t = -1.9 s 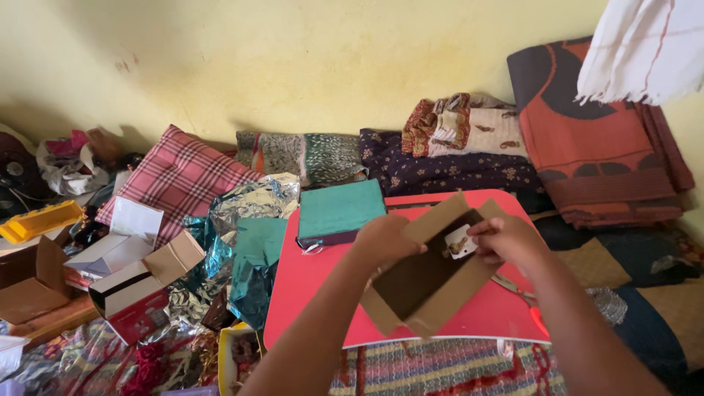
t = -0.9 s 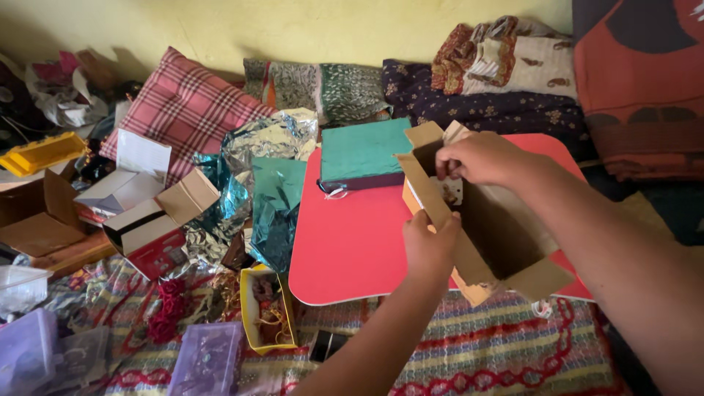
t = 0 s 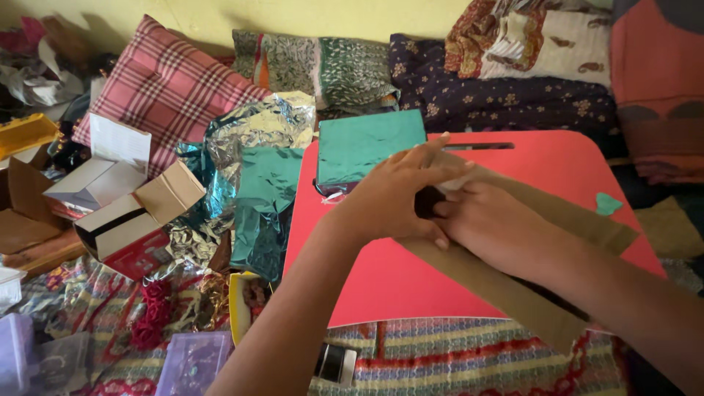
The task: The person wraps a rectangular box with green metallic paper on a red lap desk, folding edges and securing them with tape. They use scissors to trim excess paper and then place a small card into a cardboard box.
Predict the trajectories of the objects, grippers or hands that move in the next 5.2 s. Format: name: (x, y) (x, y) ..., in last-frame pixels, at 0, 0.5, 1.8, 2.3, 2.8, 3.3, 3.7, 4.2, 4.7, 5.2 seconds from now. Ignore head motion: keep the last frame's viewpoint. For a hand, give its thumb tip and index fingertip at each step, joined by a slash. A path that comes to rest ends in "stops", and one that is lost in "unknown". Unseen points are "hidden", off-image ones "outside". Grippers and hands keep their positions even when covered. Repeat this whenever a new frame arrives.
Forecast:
long brown cardboard box: (506, 242) (532, 230) (535, 235) (534, 231) (536, 227) (539, 210) (547, 203) (512, 220) stops
small white earring card: (450, 211) (442, 215) (450, 231) (434, 227) (432, 230) (431, 233) (431, 235) (430, 240) (430, 240) hidden
left hand: (440, 249)/(466, 167) (467, 263)/(451, 159) (460, 279)/(456, 158) (455, 276)/(447, 158) (457, 271)/(446, 159) (470, 259)/(441, 149) (484, 238)/(452, 145) (462, 213)/(442, 145) (442, 200)/(421, 137) (316, 205)/(290, 165)
right hand: (446, 234)/(442, 228) (467, 220)/(460, 207) (474, 227)/(465, 222) (441, 218)/(426, 215) (436, 213)/(422, 218) (452, 218)/(441, 216) (469, 203)/(467, 205) (478, 213)/(476, 210) (479, 205)/(474, 199) (365, 183)/(357, 181)

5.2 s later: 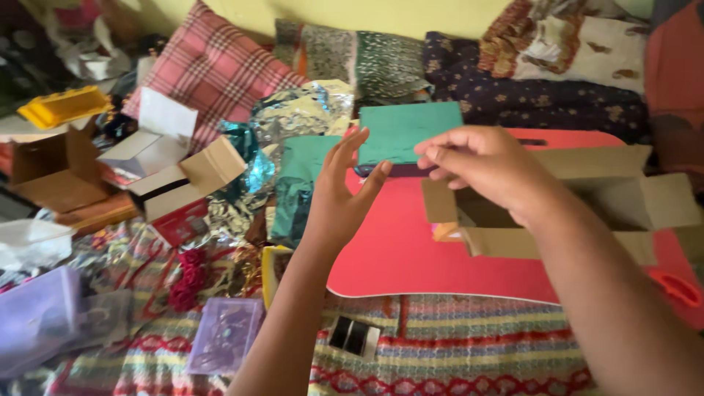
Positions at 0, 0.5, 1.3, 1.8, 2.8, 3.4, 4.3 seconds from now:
left hand: (388, 166)/(365, 131) (251, 211)/(251, 195) (232, 252)/(238, 246) (253, 253)/(260, 251) (255, 254)/(261, 250) (254, 252)/(260, 250) (239, 256)/(244, 244)
right hand: (434, 149)/(422, 151) (306, 203)/(302, 202) (299, 250)/(299, 246) (308, 291)/(310, 277) (305, 275)/(309, 264) (308, 267)/(310, 262) (306, 270)/(303, 262)

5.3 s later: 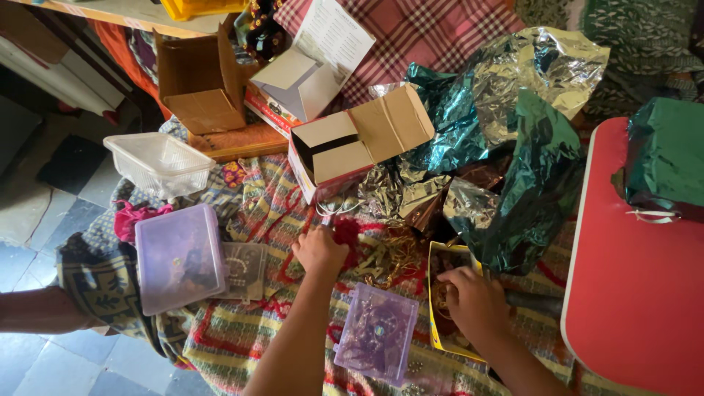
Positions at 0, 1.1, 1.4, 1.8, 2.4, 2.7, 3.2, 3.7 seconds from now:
red rose hair accessory: (343, 236) (413, 178) (449, 172) (560, 160) outside outside outside outside
left hand: (345, 246)/(330, 235) (353, 183)/(362, 175) (381, 177)/(391, 164) (479, 160)/(487, 145) outside outside outside outside
right hand: (449, 288)/(442, 279) (444, 197)/(433, 192) (486, 193)/(476, 183) (614, 195)/(590, 192) outside unknown

